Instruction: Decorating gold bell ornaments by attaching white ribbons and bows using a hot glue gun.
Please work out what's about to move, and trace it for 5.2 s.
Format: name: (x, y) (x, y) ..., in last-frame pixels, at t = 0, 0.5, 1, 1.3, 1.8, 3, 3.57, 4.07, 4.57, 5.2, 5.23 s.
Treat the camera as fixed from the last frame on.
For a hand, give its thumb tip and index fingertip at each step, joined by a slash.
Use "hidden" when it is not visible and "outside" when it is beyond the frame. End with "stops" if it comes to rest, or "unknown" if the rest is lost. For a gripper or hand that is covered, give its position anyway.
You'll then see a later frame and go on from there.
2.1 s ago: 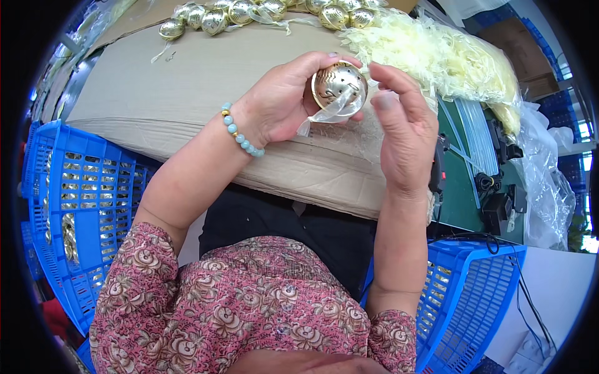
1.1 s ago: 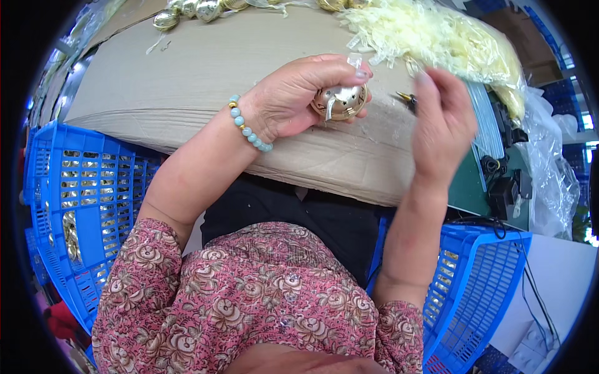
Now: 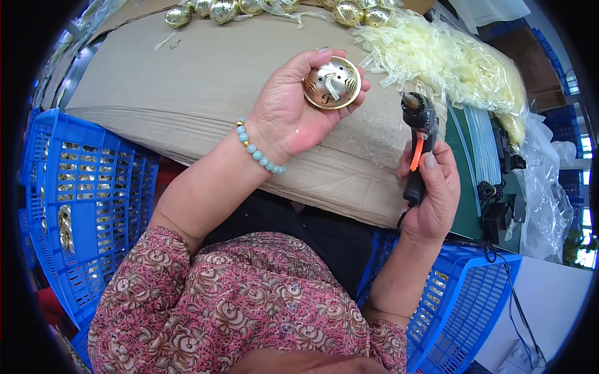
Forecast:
gold bell ornament: (331, 82) (331, 83) (333, 88) (328, 88) (317, 95) (352, 141) (344, 126) (342, 112) (339, 117) (335, 126) (335, 126)
black hot glue gun with orange trigger: (420, 133) (411, 119) (407, 115) (452, 135) (456, 156) stops
sheer white ribbon bow: hidden hidden hidden hidden hidden (398, 133) (384, 134) (365, 120) (363, 122) (343, 122) (343, 122)
left hand: (326, 51)/(341, 58) (318, 54)/(340, 59) (319, 57)/(341, 62) (320, 57)/(337, 65) (314, 66)/(330, 73) (365, 118)/(386, 122) (355, 100)/(372, 103) (336, 68)/(358, 81) (348, 101)/(357, 87) (331, 88)/(352, 96) (334, 90)/(353, 99)
right hand: (424, 154)/(421, 140) (406, 152)/(406, 124) (400, 146)/(399, 129) (447, 151)/(442, 148) (399, 98)/(396, 90) (416, 124)/(406, 112) (387, 121)/(386, 110) (368, 128)/(376, 115) (377, 122)/(379, 114) (356, 114)/(360, 119) (355, 114)/(358, 120)

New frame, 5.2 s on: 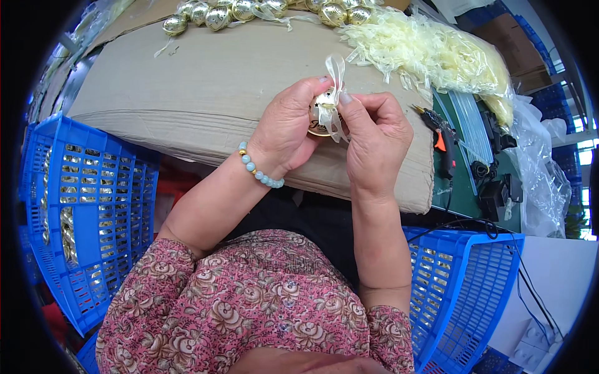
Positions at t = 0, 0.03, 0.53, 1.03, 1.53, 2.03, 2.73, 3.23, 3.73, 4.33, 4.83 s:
gold bell ornament: (327, 112) (326, 112) (360, 104) (483, 279) hidden hidden hidden hidden hidden hidden hidden
gold bell ornament: (333, 15) (333, 15) (333, 15) (327, 30) (319, 50) (334, 94) (376, 133) (359, 137) (370, 154) (390, 171) (390, 173)
sheer white ribbon bow: (333, 107) (333, 107) (372, 86) (487, 276) hidden hidden hidden hidden hidden hidden hidden
left hand: (320, 78)/(339, 84) (322, 79)/(341, 86) (345, 54)/(378, 74) (328, 24)/(352, 11) (324, 18)/(339, 38) (326, 55)/(349, 73) (372, 102)/(392, 115) (352, 101)/(371, 106) (375, 124)/(389, 128) (408, 142)/(411, 148) (420, 146)/(422, 153)
right hand: (344, 97)/(348, 102) (343, 98)/(347, 104) (345, 123)/(397, 82) (486, 275)/(502, 280) (446, 118)/(435, 112) (365, 114)/(371, 105) (398, 149)/(406, 130) (409, 142)/(419, 131) (431, 148)/(438, 132) (430, 140)/(438, 129) (426, 135)/(434, 126)

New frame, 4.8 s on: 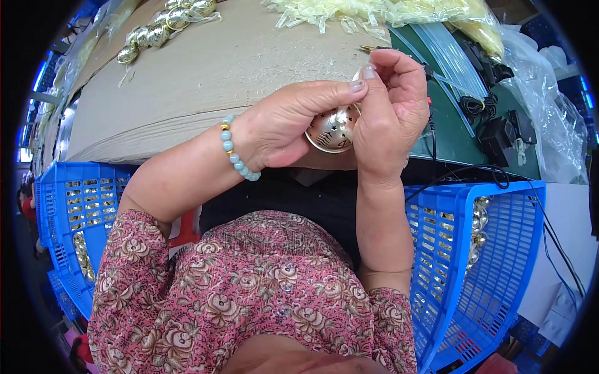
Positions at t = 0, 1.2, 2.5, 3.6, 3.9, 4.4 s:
gold bell ornament: (332, 127) (295, 63) hidden (242, 77) (239, 77) (253, 84)
black hot glue gun with orange trigger: (423, 69) (431, 79) (377, 73) (433, 82) stops
sheer white ribbon bow: hidden hidden hidden (314, 54) (325, 62) (329, 58)
left hand: (354, 87)/(365, 95) (288, 35)/(303, 38) unknown
right hand: (367, 73)/(374, 59) (427, 110)/(437, 104) (383, 104)/(375, 91) (348, 61)/(352, 61) (368, 78)/(362, 62) (328, 69)/(330, 64)

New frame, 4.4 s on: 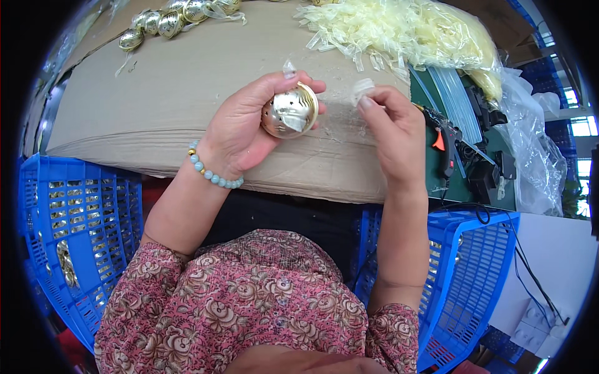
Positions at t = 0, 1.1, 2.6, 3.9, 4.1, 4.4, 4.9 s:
gold bell ornament: (289, 110) (319, 136) (330, 122) (468, 266) hidden hidden hidden
gold bell ornament: hidden hidden hidden outside outside (296, 13) (339, 103)
sheer white ribbon bow: (361, 94) (359, 127) (344, 123) (469, 261) hidden hidden hidden
left hand: (289, 73)/(309, 80) (336, 101)/(349, 109) (332, 96)/(342, 93) outside outside outside/(318, 1) (348, 41)/(361, 84)
right hand: (359, 106)/(360, 100) (375, 136)/(369, 130) (358, 124)/(361, 121) (482, 264)/(496, 268) (481, 246)/(485, 247) (400, 110)/(416, 84) (396, 111)/(385, 92)

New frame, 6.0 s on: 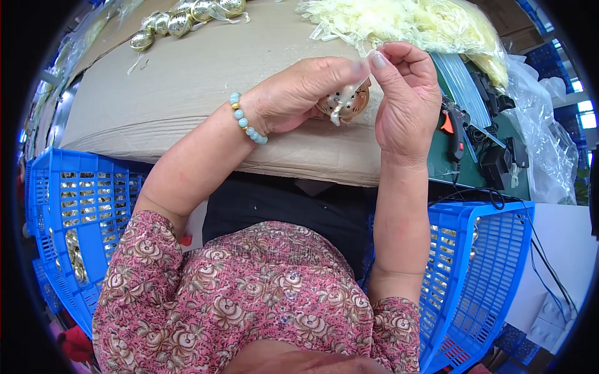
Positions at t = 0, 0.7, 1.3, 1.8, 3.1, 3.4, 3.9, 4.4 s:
gold bell ornament: (343, 97) (320, 68) (317, 64) (319, 69) (337, 96) (333, 106) (335, 124) (342, 97)
black hot glue gun with orange trigger: (453, 117) (455, 117) (392, 91) (390, 89) (456, 119) stops
sheer white ribbon bow: hidden hidden hidden hidden (388, 75) (366, 99) (370, 124) (324, 124)
left hand: (363, 60)/(369, 87) (323, 38)/(344, 51) (315, 34)/(335, 48) (317, 37)/(336, 53) (337, 62)/(362, 77) (343, 80)/(356, 91) (355, 115)/(365, 115) (347, 69)/(359, 75)
right hand: (377, 59)/(389, 45) (454, 137)/(460, 142) (394, 123)/(385, 101) (394, 119)/(384, 102) (387, 92)/(384, 80) (369, 121)/(371, 104) (394, 107)/(372, 114) (344, 140)/(340, 128)

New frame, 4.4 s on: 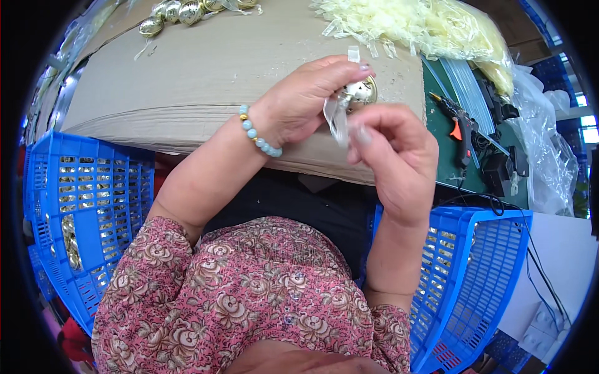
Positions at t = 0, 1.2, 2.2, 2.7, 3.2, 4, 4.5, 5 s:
gold bell ornament: (354, 93) (346, 95) (342, 100) (342, 120) (341, 109) (347, 107) (504, 240) hidden
sheer white ribbon bow: (338, 118) (367, 95) (360, 94) (360, 101) (360, 109) (365, 100) (512, 239) hidden
left hand: (362, 66)/(372, 73) (354, 84)/(362, 74) (335, 67)/(357, 81) (345, 84)/(368, 99) (322, 55)/(361, 92) (333, 71)/(363, 82) outside outside
right hand: (357, 135)/(354, 123) (372, 102)/(378, 102) (376, 90)/(369, 89) (361, 123)/(362, 113) (425, 134)/(422, 123) (351, 137)/(391, 109) (506, 240)/(520, 247) (420, 99)/(437, 71)

